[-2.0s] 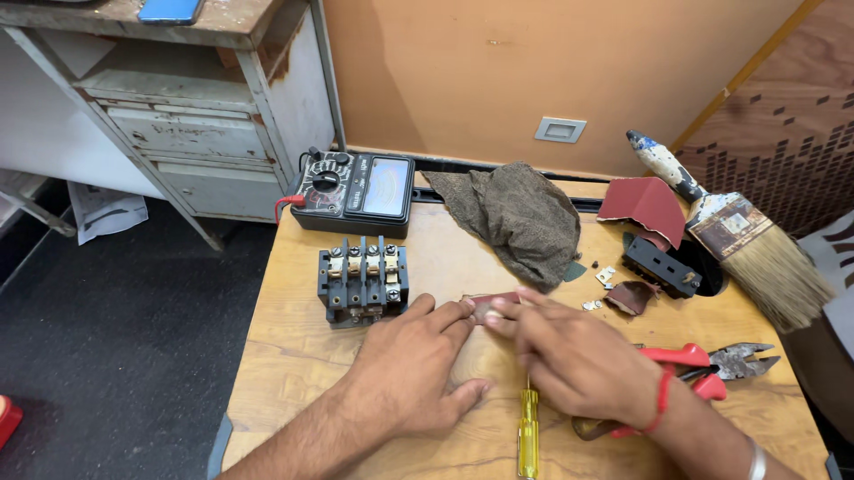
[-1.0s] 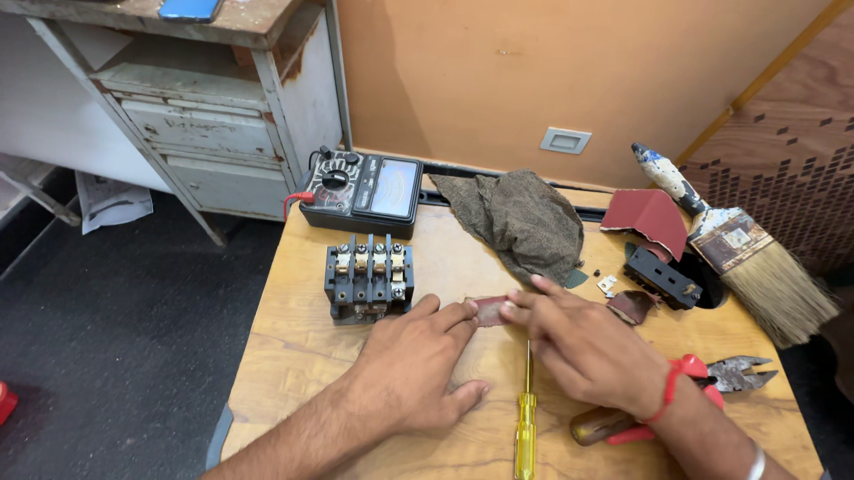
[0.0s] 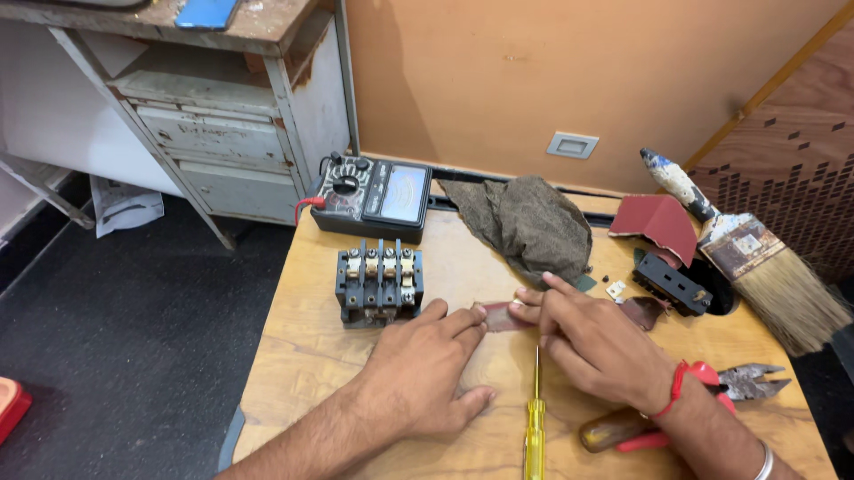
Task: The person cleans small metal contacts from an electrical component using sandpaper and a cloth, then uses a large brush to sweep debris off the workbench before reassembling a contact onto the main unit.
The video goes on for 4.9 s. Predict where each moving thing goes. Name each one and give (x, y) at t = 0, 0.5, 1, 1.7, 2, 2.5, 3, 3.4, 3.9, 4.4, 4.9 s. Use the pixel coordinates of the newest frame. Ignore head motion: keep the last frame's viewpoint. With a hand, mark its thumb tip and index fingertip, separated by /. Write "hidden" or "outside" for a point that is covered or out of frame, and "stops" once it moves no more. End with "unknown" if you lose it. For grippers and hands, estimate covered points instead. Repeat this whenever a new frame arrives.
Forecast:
small red sandpaper strip: (500, 316) (499, 316) (500, 314) (501, 314) (497, 313) (502, 317) (512, 304) (516, 308) (534, 301) (587, 313) (591, 287)
small brass contact plate: (516, 305) (516, 305) (516, 305) (504, 320) (499, 325) (529, 302) (522, 331) (517, 336) (503, 319) (535, 294) (553, 277)
left hand: (481, 400)/(470, 330) (482, 395)/(469, 327) (482, 394)/(465, 333) (480, 395)/(462, 334) (484, 397)/(467, 328) (484, 382)/(467, 332) (510, 320)/(514, 324) (506, 327)/(506, 334) (489, 305)/(487, 316) (518, 282)/(516, 294) (532, 269)/(531, 282)
right hand: (553, 340)/(543, 329) (548, 335)/(530, 315) (550, 334)/(546, 325) (539, 321)/(563, 314) (503, 339)/(526, 324) (554, 295)/(587, 292) (544, 321)/(585, 318) (542, 309)/(547, 298) (535, 322)/(522, 292) (583, 326)/(585, 305) (599, 297)/(609, 255)

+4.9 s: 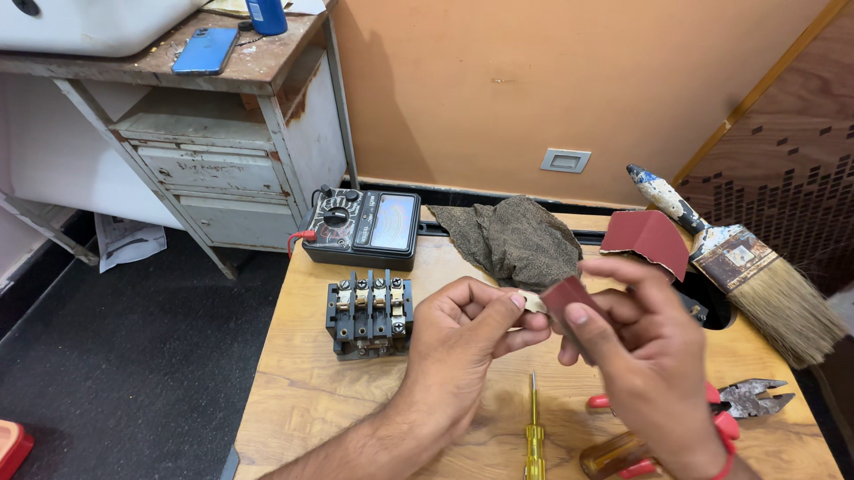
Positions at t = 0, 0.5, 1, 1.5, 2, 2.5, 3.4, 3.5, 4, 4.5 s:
small red sandpaper strip: (571, 309) (551, 312) (561, 310) (552, 306) (549, 309) (561, 304) (596, 317) (571, 324) (600, 315) (569, 322)
small brass contact plate: (532, 301) (534, 314) (539, 317) hidden hidden hidden (551, 314) (548, 315) (562, 323) (542, 326)
left hand: (512, 294)/(513, 307) (522, 316)/(503, 306) (528, 324)/(505, 325) (523, 321)/(496, 327) (523, 316)/(494, 325) (530, 319)/(496, 330) (527, 322)/(497, 330) (532, 322)/(504, 333) (544, 328)/(516, 340) (534, 330)/(510, 341)
right hand: (582, 318)/(589, 275) (554, 310)/(569, 276) (566, 305)/(591, 290) (553, 304)/(575, 285) (546, 312)/(571, 289) (562, 304)/(590, 286) (612, 309)/(639, 288) (581, 318)/(599, 294) (609, 312)/(640, 294) (564, 310)/(591, 291)

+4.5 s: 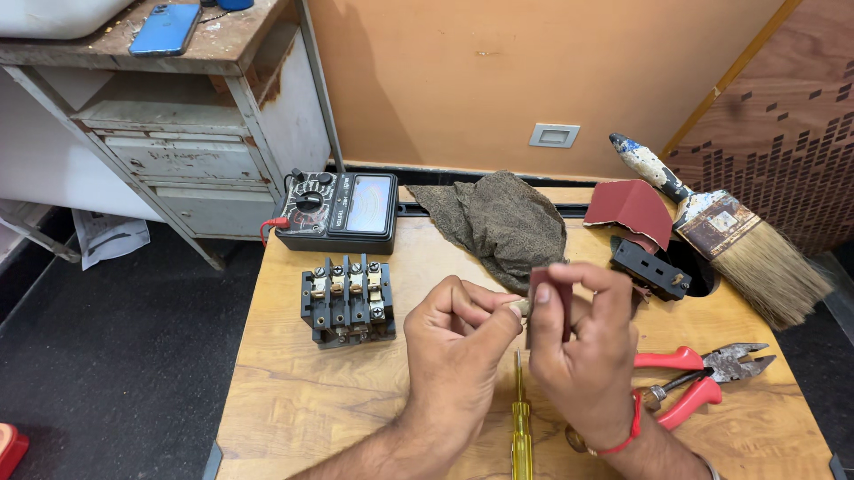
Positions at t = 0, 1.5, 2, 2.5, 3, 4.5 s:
small red sandpaper strip: (547, 301) (532, 303) (526, 308) (537, 303) (582, 264) (501, 338)
small brass contact plate: (520, 307) (516, 294) (518, 295) (523, 301) (539, 310) hidden
dark olive cloth rag: (502, 225) (502, 225) (502, 225) (502, 225) (502, 225) (448, 241)
left hand: (513, 311)/(489, 323) (511, 306)/(484, 324) (509, 306)/(482, 326) (518, 312)/(489, 331) (521, 314)/(495, 331) (477, 281)/(454, 299)
right hand: (544, 290)/(570, 269) (540, 293)/(557, 271) (536, 299)/(554, 281) (544, 295)/(567, 276) (591, 248)/(609, 231) (495, 290)/(497, 278)

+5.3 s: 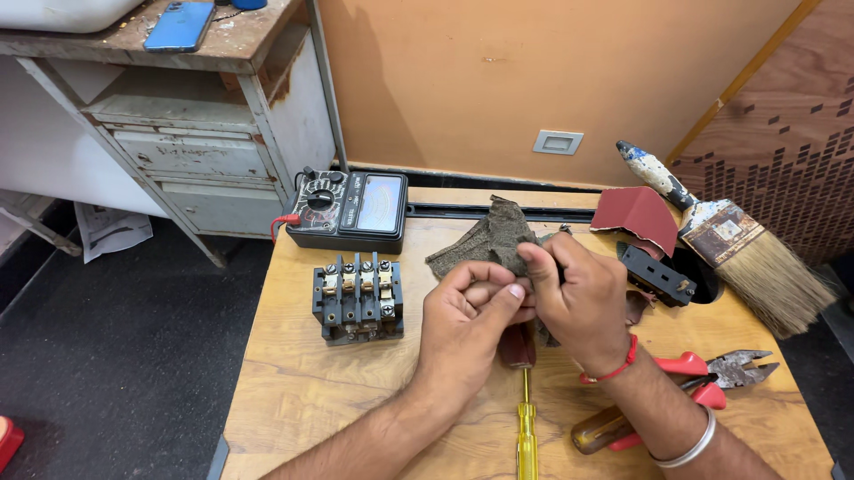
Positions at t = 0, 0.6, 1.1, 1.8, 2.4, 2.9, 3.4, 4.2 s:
small brass contact plate: hidden hidden (496, 264) (492, 262) (501, 275) (512, 289) (508, 281) hidden
dark olive cloth rag: (491, 245) (480, 244) (530, 231) (492, 220) stops
large paint brush: (722, 233) (722, 233) (722, 233) (722, 233) (716, 219) (825, 215) (797, 249) (715, 262)
left hand: (513, 287)/(511, 276) (508, 283)/(500, 273) (478, 268)/(478, 240) (475, 266)/(481, 252) (485, 275)/(490, 265) (499, 290)/(496, 279) (494, 286)/(491, 271) (525, 397)/(537, 390)
right hand: (524, 250)/(538, 262) (518, 260)/(520, 251) (596, 169)/(585, 167) (611, 195)/(619, 197) (690, 257)/(731, 175) (760, 287)/(822, 142) (724, 337)/(789, 148) (776, 328)/(653, 198)

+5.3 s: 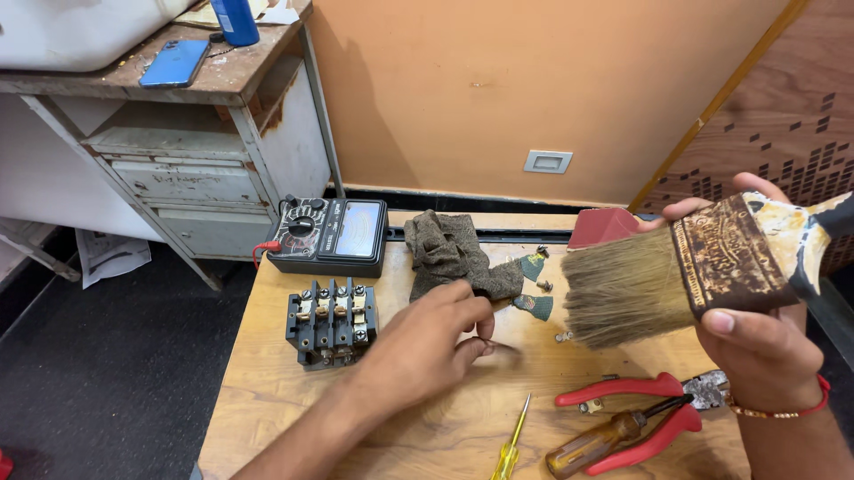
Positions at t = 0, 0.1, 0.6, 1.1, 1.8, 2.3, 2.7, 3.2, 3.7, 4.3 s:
small red sandpaper strip: (499, 347) (510, 320) (486, 330) (501, 311) (480, 299) (514, 345) (508, 339) (500, 332) (492, 325) (452, 378)
large paint brush: (731, 256) (735, 250) (629, 278) (616, 286) (664, 296) (630, 311) (609, 306) (598, 310) (649, 287) (679, 273)
left hand: (484, 350)/(475, 335) (484, 337)/(482, 326) (480, 347)/(478, 344) (459, 332)/(462, 324) (464, 315)/(463, 277) (471, 308)/(481, 316) (441, 288)/(447, 294) (440, 285)/(443, 295) (477, 310)/(478, 311) (466, 335)/(473, 297)
right hand: (706, 307)/(744, 181) (707, 304)/(746, 179) (598, 339)/(622, 200) (579, 364)/(606, 219) (622, 353)/(690, 207) (552, 338)/(693, 239) (562, 344)/(664, 236) (546, 345)/(659, 233) unknown

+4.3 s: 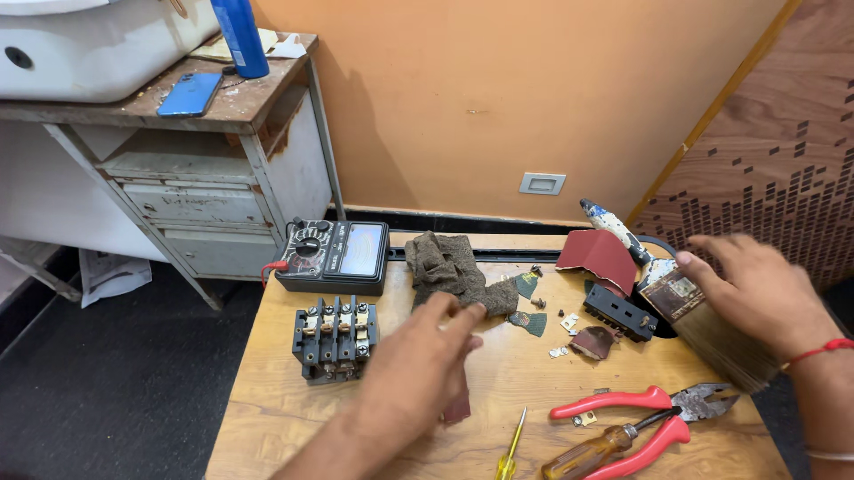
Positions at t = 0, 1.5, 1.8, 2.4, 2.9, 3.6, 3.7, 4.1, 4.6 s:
small brass contact plate: hidden (437, 341) (432, 342) (422, 342) (416, 337) (417, 329) (417, 329) (379, 335) (396, 330)
large paint brush: (674, 289) (651, 298) stops
black electrical contactor block: (334, 339) (370, 364) (372, 366) (385, 362) (392, 353) (396, 347) (397, 345) (362, 350) (381, 340)
left hand: (467, 349)/(474, 312) (396, 432)/(339, 295) (382, 432)/(356, 306) (407, 407)/(369, 315) (415, 394)/(374, 307) (422, 391)/(376, 301) (417, 393)/(380, 298) (377, 406)/(353, 293) (369, 385)/(367, 287)
right hand: (681, 262)/(691, 243) (442, 341)/(435, 338) (432, 338)/(438, 329) (432, 337)/(447, 331) (426, 325)/(450, 317) (450, 304)/(473, 301) (462, 311)/(477, 303) (568, 290)/(572, 281) (562, 315)/(556, 292)

